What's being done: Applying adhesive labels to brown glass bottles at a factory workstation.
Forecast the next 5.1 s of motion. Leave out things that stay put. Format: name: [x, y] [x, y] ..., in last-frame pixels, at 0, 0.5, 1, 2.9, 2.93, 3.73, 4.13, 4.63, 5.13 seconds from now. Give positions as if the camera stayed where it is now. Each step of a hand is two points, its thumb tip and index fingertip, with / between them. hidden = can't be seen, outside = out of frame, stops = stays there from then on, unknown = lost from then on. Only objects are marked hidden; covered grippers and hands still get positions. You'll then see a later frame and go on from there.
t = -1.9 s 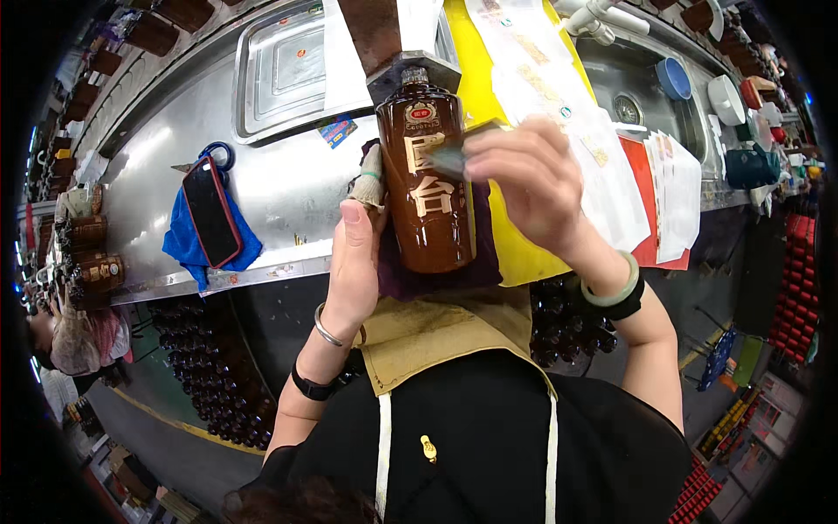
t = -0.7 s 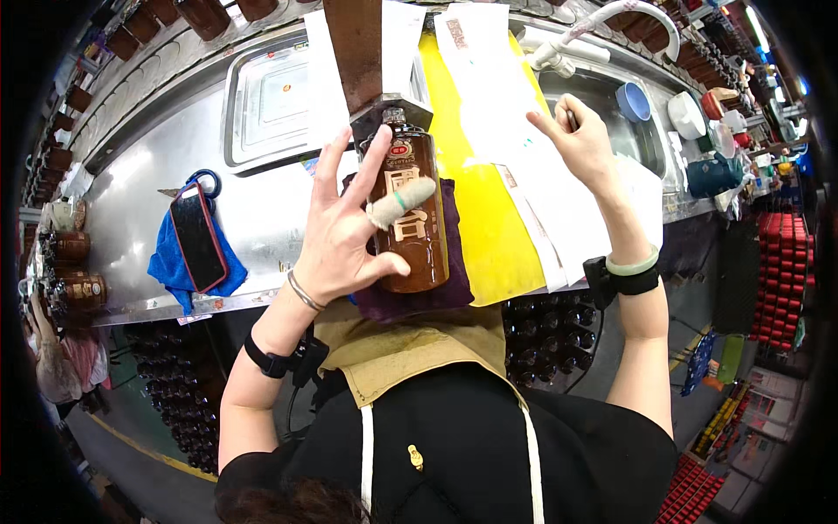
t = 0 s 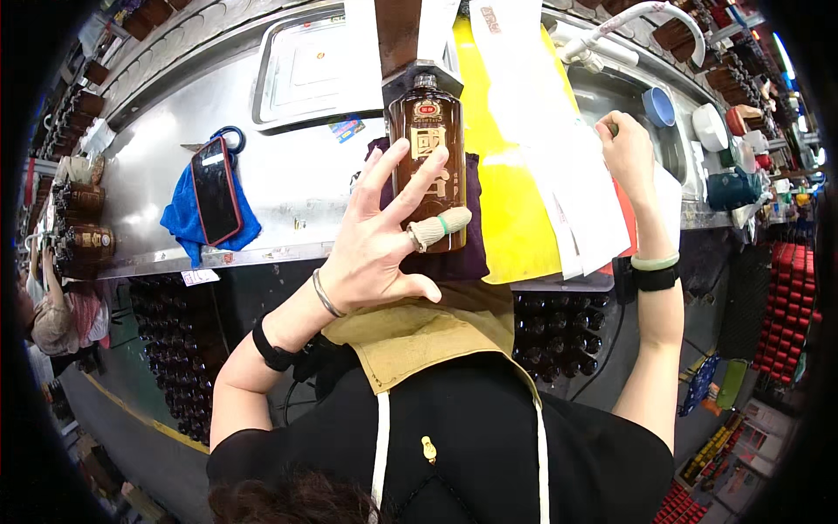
dark flat scraper card: [613, 128] [608, 136] [598, 150] [514, 210] stops
gold label strip with green round emblem: hidden [598, 124] [536, 143] [442, 219] stops
left hand: [449, 301]/[456, 209] [332, 212]/[353, 146] [360, 179]/[430, 101] [397, 217]/[389, 192] [396, 217]/[389, 192] [395, 216]/[387, 200] [394, 215]/[386, 196] [395, 218]/[388, 189] [400, 216]/[394, 190]
right hand: [598, 125]/[602, 126] [594, 134]/[605, 139] [553, 167]/[558, 149] [472, 210]/[476, 218] stops

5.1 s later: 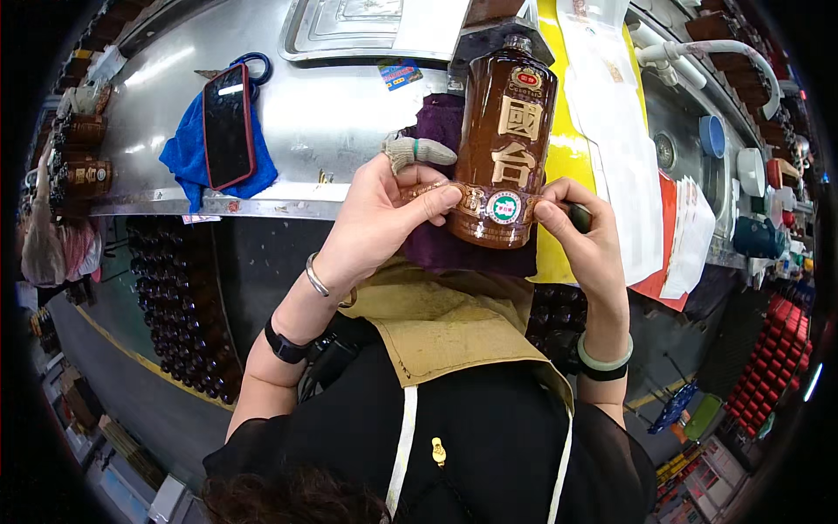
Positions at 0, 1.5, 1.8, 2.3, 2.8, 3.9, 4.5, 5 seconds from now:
dark flat scraper card: [579, 217] [536, 239] [568, 239] [564, 213] [549, 222] [522, 219] [578, 207] [576, 210]
gold label strip with green round emblem: [503, 207] [493, 204] [520, 187] [476, 196] [484, 200] [465, 199] [473, 199] [473, 198]
left hand: [454, 192]/[448, 159] [454, 235]/[420, 146] [485, 276]/[469, 208] [468, 222]/[462, 157] [459, 229]/[469, 195] [468, 217]/[450, 134] [509, 221]/[460, 118] [515, 225]/[466, 112]
right hand: [534, 205]/[536, 212] [487, 236]/[548, 156] [495, 239]/[553, 156] [507, 208]/[539, 157] [493, 205]/[527, 158] [544, 207]/[550, 178] [582, 210]/[591, 187] [571, 216]/[582, 203]

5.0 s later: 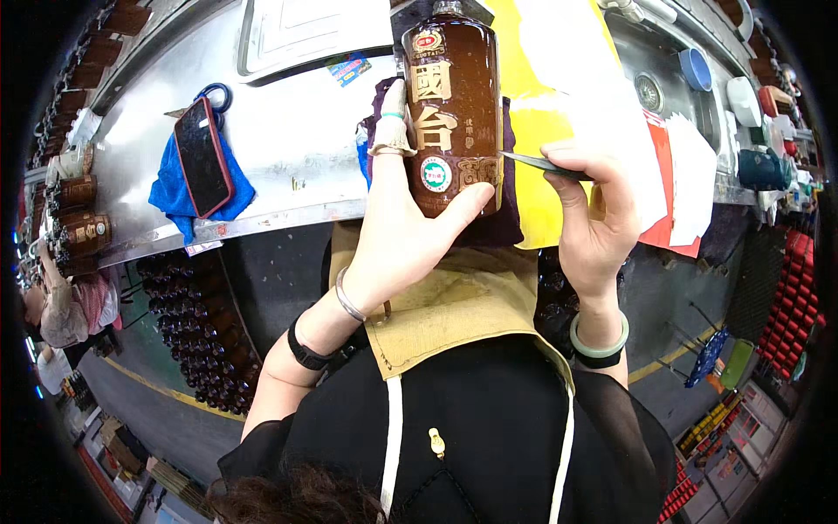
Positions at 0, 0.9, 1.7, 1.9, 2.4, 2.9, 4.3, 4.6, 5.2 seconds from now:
dark flat scraper card: [547, 165] [578, 180] [536, 180] [537, 179] [535, 179] [541, 191] [476, 130] [467, 150] [441, 279]
gold label strip with green round emblem: [436, 174] [499, 169] [453, 175] [451, 174] [461, 175] [468, 178] [465, 173] [457, 174] [469, 171]
left hand: [485, 193]/[412, 90] [441, 202]/[414, 115] [472, 175]/[411, 99] [466, 172]/[412, 100] [453, 172]/[411, 103] [435, 209]/[435, 147] [443, 204]/[402, 131] [439, 204]/[397, 128] [435, 204]/[401, 126]
right hand: [544, 173]/[550, 156] [590, 179]/[576, 137] [477, 175]/[496, 129] [480, 175]/[499, 129] [475, 174]/[497, 130] [539, 175]/[551, 134] [478, 168]/[467, 145] [476, 176]/[467, 158] [475, 272]/[465, 260]

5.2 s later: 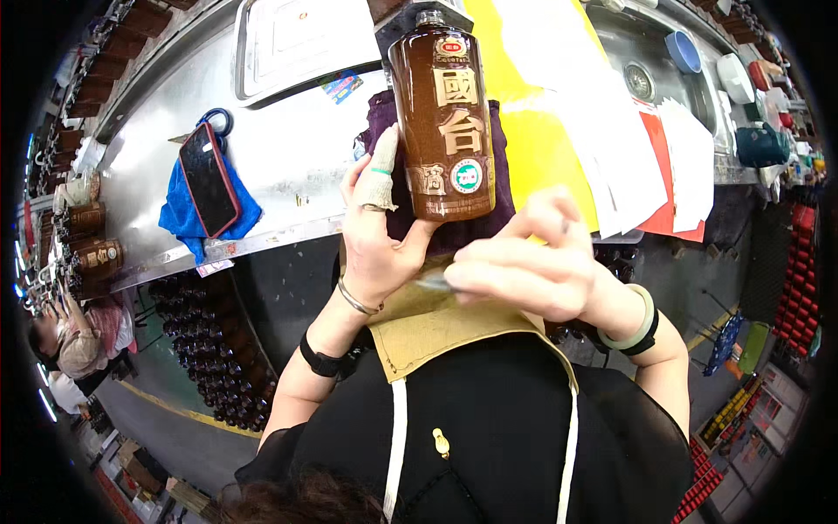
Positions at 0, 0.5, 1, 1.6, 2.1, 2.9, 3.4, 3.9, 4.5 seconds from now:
dark flat scraper card: [443, 280] [539, 166] [522, 176] [518, 173] [534, 173] [521, 176] [523, 175] [528, 176] [533, 175]
gold label strip with green round emblem: [465, 176] [458, 176] [459, 176] [463, 176] [444, 178] [441, 177] [448, 176] [453, 176] [442, 178]
left hand: [435, 210]/[396, 138] [463, 204]/[396, 115] [433, 197]/[389, 113] [438, 200]/[391, 113] [456, 220]/[397, 113] [439, 203]/[390, 113] [429, 200]/[389, 111] [437, 240]/[430, 199] [442, 212]/[432, 181]
right hand: [476, 273]/[464, 261] [511, 171]/[519, 134] [458, 198]/[487, 130] [458, 199]/[483, 129] [489, 173]/[488, 132] [469, 199]/[478, 136] [468, 196]/[482, 138] [480, 185]/[486, 138] [499, 164]/[487, 141]

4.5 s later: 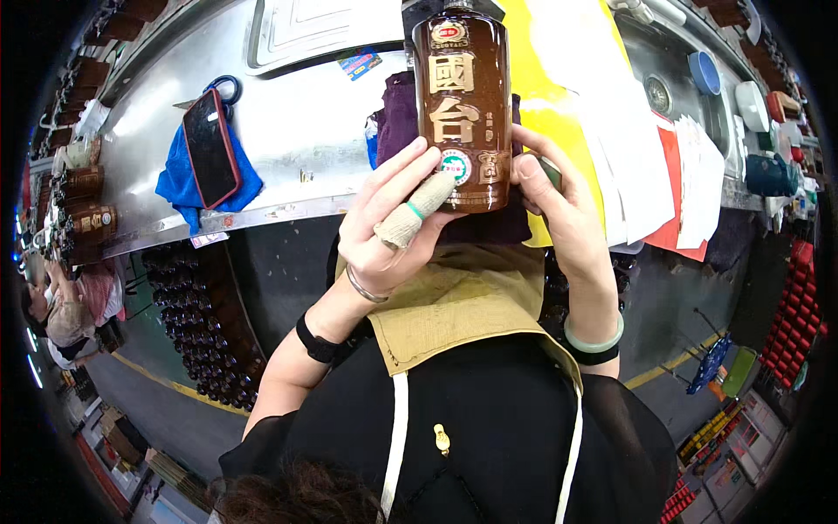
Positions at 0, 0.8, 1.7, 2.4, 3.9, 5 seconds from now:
dark flat scraper card: [549, 174] [536, 182] [485, 235] [504, 196] [594, 176] [481, 238]
gold label strip with green round emblem: [456, 166] [444, 166] [444, 165] [486, 163] stops
left hand: [451, 202]/[446, 168] [442, 204]/[445, 172] [430, 199]/[426, 150] [439, 188]/[416, 117] [474, 217]/[417, 106] [444, 198]/[428, 111]
right hand: [516, 159]/[504, 134] [481, 189]/[502, 133] [522, 249]/[505, 230] [514, 247]/[494, 231] [603, 187]/[621, 163] [506, 267]/[487, 244]

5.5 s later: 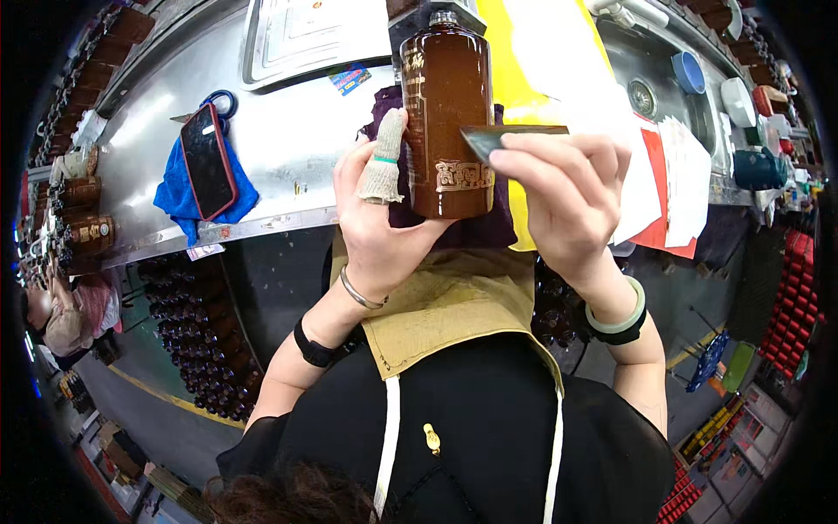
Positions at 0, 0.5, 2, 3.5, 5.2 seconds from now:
dark flat scraper card: [504, 143] [432, 200] [397, 203] [461, 137] [500, 158]
gold label strip with green round emblem: [463, 176] hidden hidden [425, 178] [456, 174]
left hand: [444, 195]/[397, 121] [456, 196]/[396, 123] [423, 208]/[399, 137] [440, 200]/[393, 119] [423, 207]/[429, 160]
right hand: [502, 195]/[486, 170] [461, 194]/[444, 165] [432, 173]/[408, 155] [491, 156]/[471, 138] [518, 176]/[522, 152]

